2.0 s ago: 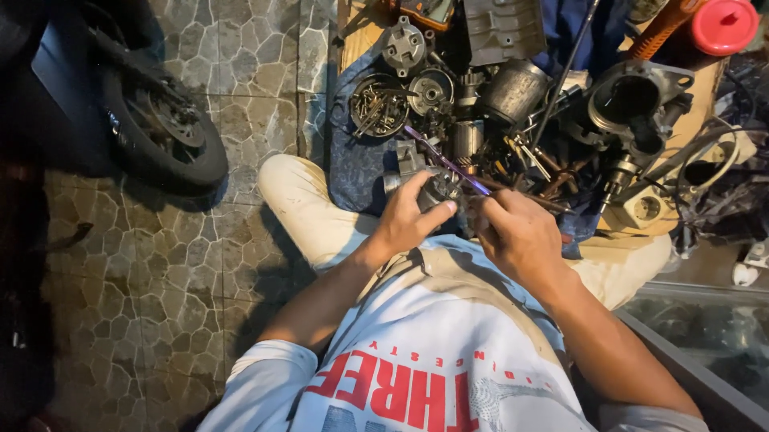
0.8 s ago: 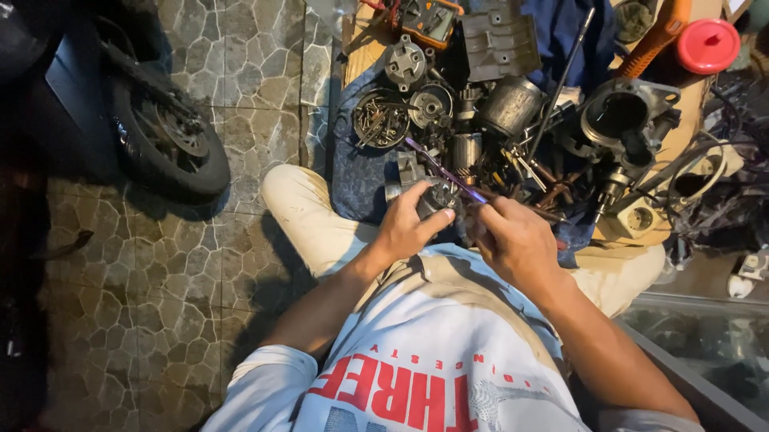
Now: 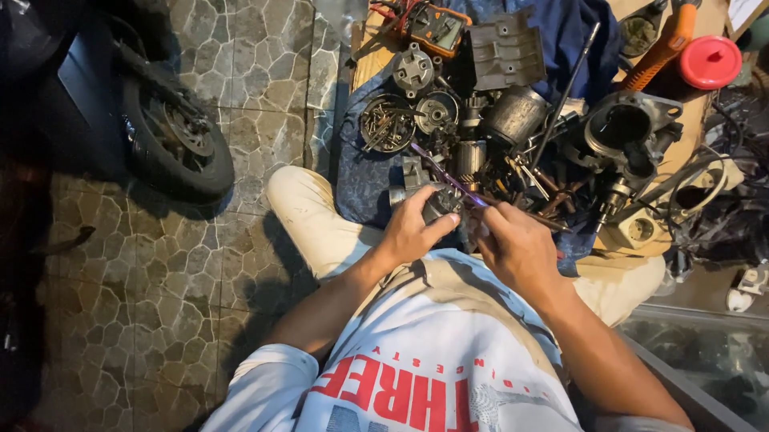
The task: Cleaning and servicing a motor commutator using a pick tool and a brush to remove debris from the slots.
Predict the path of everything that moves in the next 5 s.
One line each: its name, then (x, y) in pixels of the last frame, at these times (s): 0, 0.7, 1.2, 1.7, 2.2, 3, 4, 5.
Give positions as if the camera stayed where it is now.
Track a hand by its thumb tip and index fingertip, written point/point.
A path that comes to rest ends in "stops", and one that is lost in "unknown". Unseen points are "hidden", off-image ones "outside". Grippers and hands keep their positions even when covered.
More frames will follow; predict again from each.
red-handled pick tool: (473, 210) (473, 211) (473, 213) (475, 211) (475, 210) (472, 208) (474, 210) (558, 256)

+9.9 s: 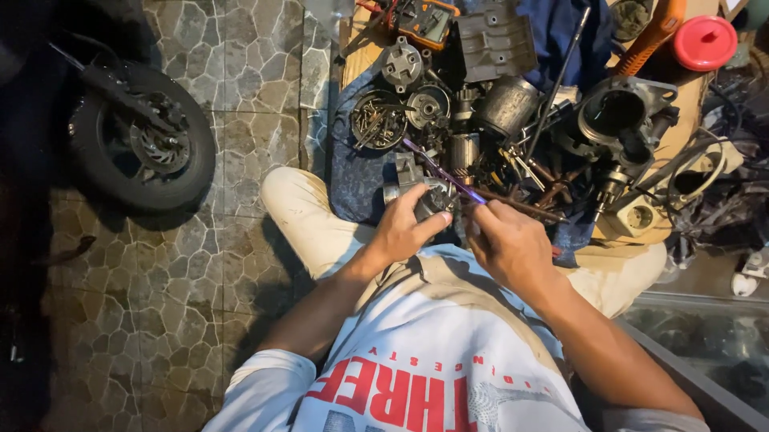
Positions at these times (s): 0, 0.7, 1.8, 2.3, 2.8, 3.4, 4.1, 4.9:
red-handled pick tool: (555, 251) (552, 249) (468, 207) (555, 252) (556, 248) (556, 248) (569, 175) (566, 209)
right hand: (467, 226)/(477, 227) (463, 228)/(473, 226) (473, 222)/(477, 217) (468, 223)/(474, 221) (472, 216)/(480, 217) (467, 215)/(474, 215) (469, 203)/(472, 198) (472, 204)/(475, 191)

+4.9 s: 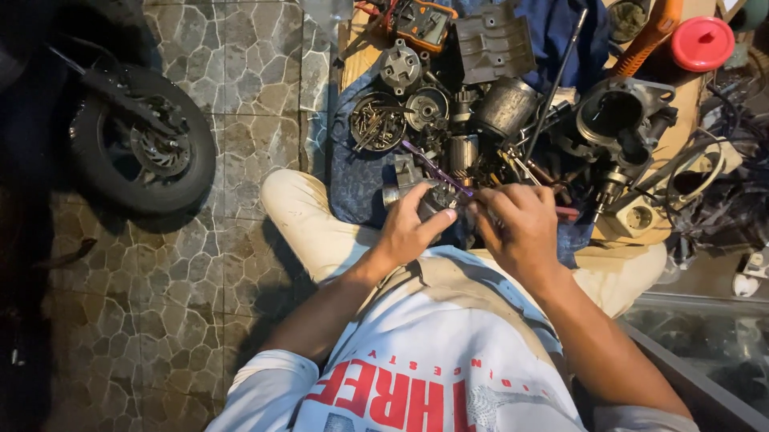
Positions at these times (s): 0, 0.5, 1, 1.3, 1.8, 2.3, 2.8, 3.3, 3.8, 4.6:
red-handled pick tool: (564, 212) (556, 222) stops

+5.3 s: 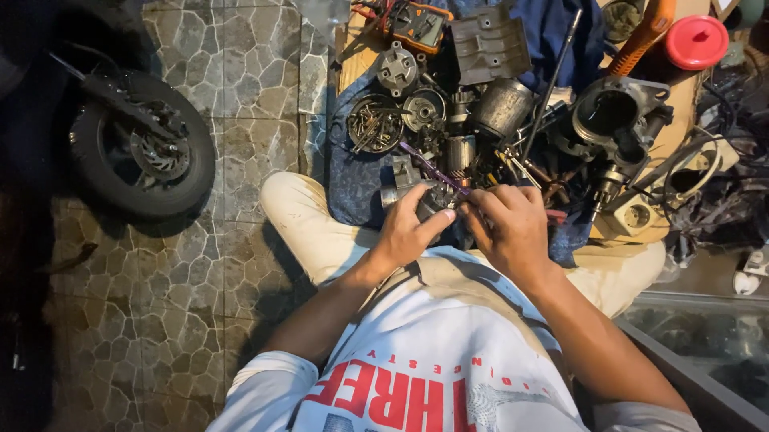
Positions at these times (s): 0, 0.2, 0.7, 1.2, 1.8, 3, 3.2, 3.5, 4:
small metal starter motor: (437, 202) (433, 203) (434, 205) (413, 199) (421, 198) (421, 208) (424, 208) (426, 209) (432, 209)
red-handled pick tool: (555, 215) (559, 192) (562, 188) (570, 184) (505, 171) (564, 194) (558, 199) (557, 201) (553, 190)
left hand: (459, 212)/(445, 207) (452, 214)/(440, 206) (451, 220)/(446, 210) (407, 186)/(406, 186) (450, 219)/(430, 188) (430, 211)/(423, 185) (428, 214)/(427, 184) (429, 210)/(427, 187) (436, 230)/(431, 185)
right hand: (463, 206)/(466, 196) (462, 210)/(466, 199) (462, 210)/(469, 201) (483, 182)/(487, 167) (493, 183)/(496, 174) (494, 192)/(494, 174) (484, 190)/(484, 175) (488, 189)/(488, 176) (497, 197)/(491, 179)

